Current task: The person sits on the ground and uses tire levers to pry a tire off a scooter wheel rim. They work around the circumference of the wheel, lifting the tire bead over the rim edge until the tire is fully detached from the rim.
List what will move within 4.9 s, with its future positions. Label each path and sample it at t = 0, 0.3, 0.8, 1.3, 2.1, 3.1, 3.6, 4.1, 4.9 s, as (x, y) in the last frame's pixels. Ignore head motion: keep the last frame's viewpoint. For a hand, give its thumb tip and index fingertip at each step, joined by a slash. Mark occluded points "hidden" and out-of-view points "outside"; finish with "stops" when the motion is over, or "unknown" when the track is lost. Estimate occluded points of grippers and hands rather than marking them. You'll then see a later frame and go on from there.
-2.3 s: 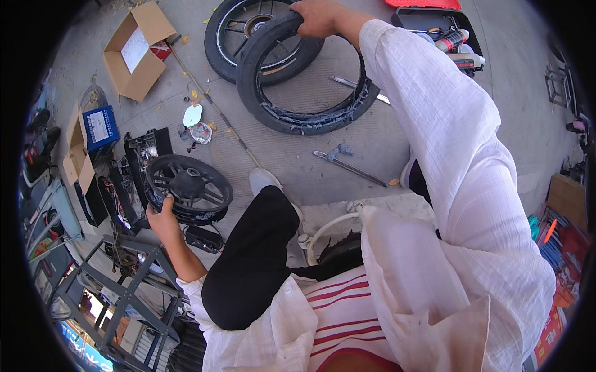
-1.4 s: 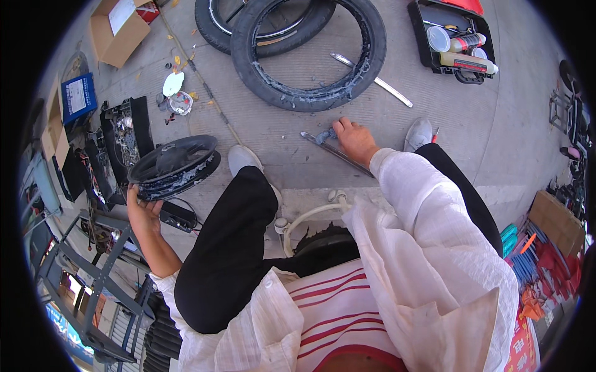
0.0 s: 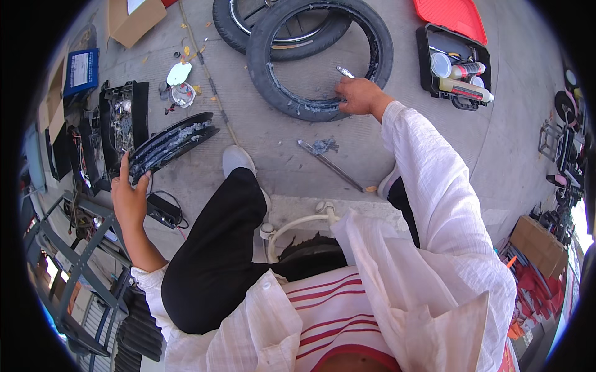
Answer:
bare black spoked wheel rim: (170, 148) (173, 146) (171, 139) (177, 131) (185, 126) (179, 128) stops
gray sealant scrap: hidden hidden hidden hidden (195, 152) (342, 65) (343, 95) hidden hidden
left hand: (144, 176)/(126, 152) (145, 174)/(126, 153) (147, 160)/(126, 148) (154, 141)/(132, 128) (159, 133)/(137, 117) (152, 138)/(132, 124) stops
right hand: (342, 102)/(341, 95) (325, 124)/(328, 117) (322, 152)/(321, 149) (288, 105)/(281, 89) (197, 161)/(197, 151) (340, 55)/(338, 54) (346, 100)/(347, 96) (345, 100)/(348, 91) (348, 75)/(349, 71)

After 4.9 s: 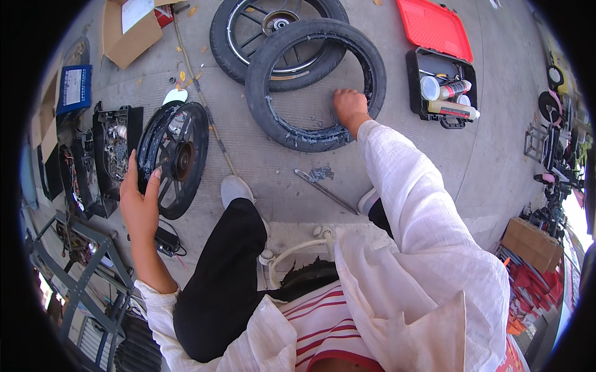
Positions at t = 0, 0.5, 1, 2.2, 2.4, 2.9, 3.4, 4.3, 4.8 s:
black rubber tire with gray residue: (316, 85) (316, 85) (315, 85) (293, 181) (304, 199) outside (118, 352) (137, 308) (137, 308)
bare black spoked wheel rim: (173, 159) (172, 161) (176, 159) (181, 160) (180, 165) (154, 239) stops
left hand: (154, 173)/(133, 152) (151, 173)/(132, 153) (158, 173)/(138, 148) (171, 193)/(141, 165) (173, 200)/(143, 170) unknown
right hand: (341, 102)/(342, 97) (340, 103)/(336, 96) (351, 49)/(367, 31) (326, 185)/(352, 156) (330, 195)/(360, 161) unknown

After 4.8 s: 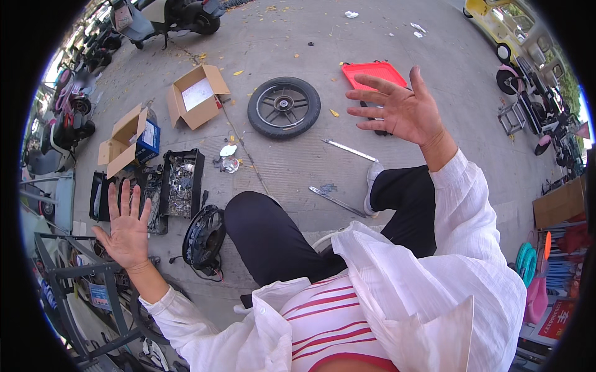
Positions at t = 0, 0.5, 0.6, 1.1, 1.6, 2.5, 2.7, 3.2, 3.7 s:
left hand: (88, 221)/(113, 185) (165, 105)/(202, 83) (188, 107)/(222, 89) (187, 60)/(222, 34) (269, 117)/(266, 87) (239, 140)/(266, 115) (217, 135)/(248, 109) (213, 122)/(238, 114) (256, 138)/(275, 146)
right hand: (418, 63)/(359, 74) (426, 100)/(432, 94) (446, 97)/(445, 94) (483, 112)/(458, 92) (456, 138)/(418, 93) (570, 144)/(533, 70) (513, 94)/(468, 54) (448, 104)/(419, 96) (418, 123)/(401, 129)

